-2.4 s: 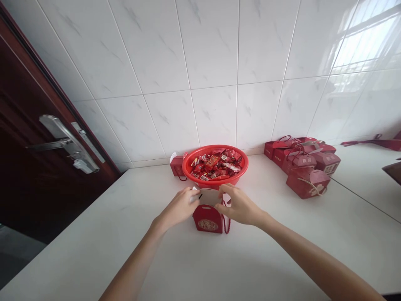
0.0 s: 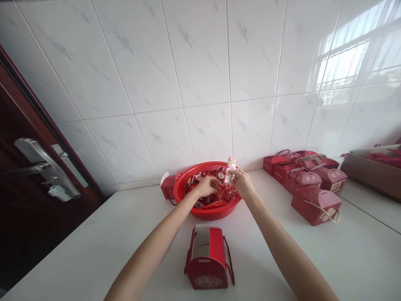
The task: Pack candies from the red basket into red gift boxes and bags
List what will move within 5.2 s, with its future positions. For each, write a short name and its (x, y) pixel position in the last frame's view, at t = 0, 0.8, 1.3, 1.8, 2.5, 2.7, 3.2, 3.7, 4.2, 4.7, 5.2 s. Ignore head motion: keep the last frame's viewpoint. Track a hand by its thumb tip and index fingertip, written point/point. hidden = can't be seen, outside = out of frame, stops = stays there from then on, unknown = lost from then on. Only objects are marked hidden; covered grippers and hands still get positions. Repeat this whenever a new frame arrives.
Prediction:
bunch of pink and red wrapped candies: (231, 170) (229, 172) (224, 175) (231, 176) (234, 174) (232, 177) (227, 177) (227, 178) (231, 176) stops
left hand: (216, 191)/(220, 187) (219, 188)/(220, 184) (222, 182)/(221, 172) (215, 181)/(219, 179) (217, 179)/(218, 175) (215, 174)/(214, 171) (215, 170)/(215, 174) (214, 169)/(216, 173) (217, 192)/(219, 187) (213, 171)/(210, 173) (214, 170)/(211, 173)
right hand: (229, 171)/(232, 172) (228, 173)/(229, 172) (222, 174)/(225, 173) (225, 175)/(230, 172) (228, 173)/(232, 172) (225, 174)/(229, 173) (220, 178)/(224, 175) (221, 176)/(224, 174) (225, 173)/(228, 171) stops

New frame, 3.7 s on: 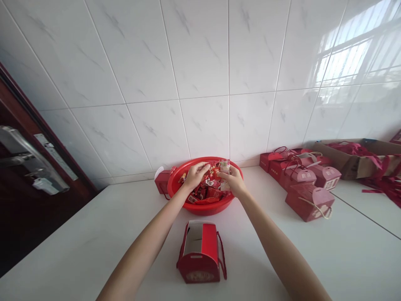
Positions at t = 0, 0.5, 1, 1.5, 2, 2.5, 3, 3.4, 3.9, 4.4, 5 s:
dark red gift box with gold emblem: (200, 254) (200, 254) (200, 254) (200, 254) (200, 254) (200, 254) (200, 254) (200, 254) (200, 254) (204, 258) (208, 253)
bunch of pink and red wrapped candies: (223, 174) (227, 172) (226, 172) (227, 172) (224, 174) (223, 175) (223, 174) (220, 178) (198, 218) (199, 228) (207, 227)
left hand: (210, 165)/(212, 169) (212, 188)/(214, 182) (209, 166)/(205, 168) (210, 166)/(207, 168) (211, 166)/(208, 167) (211, 166)/(209, 166) (211, 165)/(209, 169) (196, 178)/(197, 177) (197, 237)/(196, 227) (201, 256)/(199, 220) (203, 264)/(198, 225)
right hand: (216, 172)/(220, 170) (220, 169)/(224, 167) (219, 169)/(222, 167) (220, 170)/(222, 167) (217, 170)/(221, 169) (214, 175)/(219, 169) (215, 175)/(220, 168) (216, 183)/(218, 173) (199, 234)/(197, 211) (199, 238)/(193, 217) (216, 228)/(211, 221)

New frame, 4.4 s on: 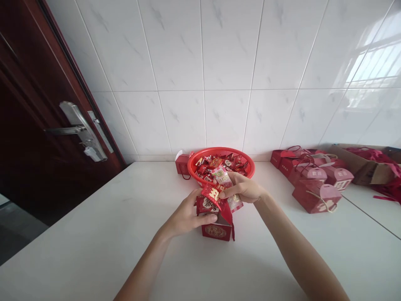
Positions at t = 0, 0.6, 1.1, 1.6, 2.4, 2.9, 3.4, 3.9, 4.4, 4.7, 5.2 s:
dark red gift box with gold emblem: (217, 222) (220, 220) (220, 219) (221, 220) (221, 220) (221, 220) (222, 216) (224, 215) stops
bunch of pink and red wrapped candies: (220, 192) (223, 197) (221, 196) (220, 200) (219, 206) (215, 211) (219, 209) hidden hidden hidden hidden
left hand: (218, 215)/(215, 192) (219, 222)/(214, 196) (221, 222)/(215, 193) (223, 222)/(216, 194) (222, 222)/(214, 191) (221, 224)/(213, 192) (222, 222)/(215, 190) (222, 215)/(222, 201) (218, 206)/(220, 199) (218, 206)/(214, 194) (217, 204)/(216, 194)
right hand: (220, 199)/(214, 186) (230, 200)/(226, 193) (223, 201)/(223, 194) unknown

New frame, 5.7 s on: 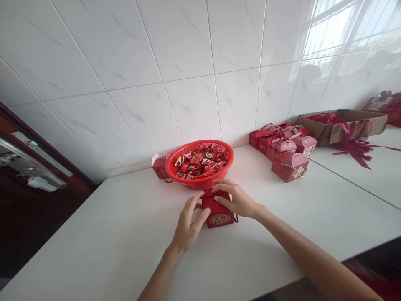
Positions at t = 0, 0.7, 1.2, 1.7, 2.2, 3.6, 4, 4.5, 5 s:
dark red gift box with gold emblem: (219, 209) (218, 209) (215, 213) (214, 215) (214, 217) (232, 191) (344, 172) (323, 157) (317, 159)
left hand: (207, 206)/(205, 193) (198, 203)/(196, 193) (183, 201)/(187, 189) (198, 202)/(199, 197) (203, 205)/(203, 196) (214, 218)/(216, 209) (227, 227)/(232, 223) (225, 224)/(230, 221) (224, 222)/(229, 220)
right hand: (216, 197)/(212, 195) (231, 200)/(225, 201) (228, 202)/(218, 200) (222, 194)/(225, 195) (213, 193)/(215, 185) (247, 168)/(236, 162) (345, 132)/(337, 126) (330, 141)/(328, 141) (309, 139)/(313, 135)

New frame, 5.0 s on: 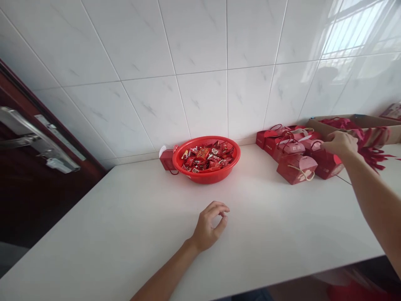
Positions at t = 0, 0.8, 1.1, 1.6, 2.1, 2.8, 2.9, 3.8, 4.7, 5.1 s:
dark red gift box with gold emblem: (327, 163) (348, 155) (348, 155) (348, 155) (348, 155) hidden hidden hidden hidden hidden
red gift box with white label: (167, 160) (155, 168) (151, 171) (202, 202) (203, 199) (202, 205) (202, 204) (214, 207) stops
right hand: (320, 142)/(325, 139) (222, 227)/(213, 229) (220, 222)/(216, 223) (211, 204)/(204, 212) (205, 214)/(201, 216) (202, 209)/(206, 207) (202, 208)/(207, 205) (221, 144)/(219, 141) (209, 149)/(211, 150) (210, 149)/(213, 149)

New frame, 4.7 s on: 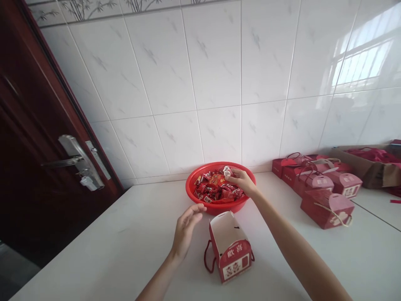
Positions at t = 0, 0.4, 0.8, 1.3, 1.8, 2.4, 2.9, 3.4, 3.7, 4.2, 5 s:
left hand: (201, 212)/(204, 208) (222, 180)/(221, 177) (206, 180)/(210, 178) (213, 197)/(216, 192) (220, 187)/(222, 178) (216, 184)/(219, 173) (223, 183)/(220, 177) (223, 173)/(222, 177) (222, 169)/(227, 172) (216, 188)/(212, 190) (225, 180)/(223, 174)
right hand: (223, 177)/(225, 177) (224, 178)/(227, 178) (227, 176)/(232, 177) (228, 175)/(233, 176) (229, 175)/(233, 176) (228, 175)/(232, 176) stops

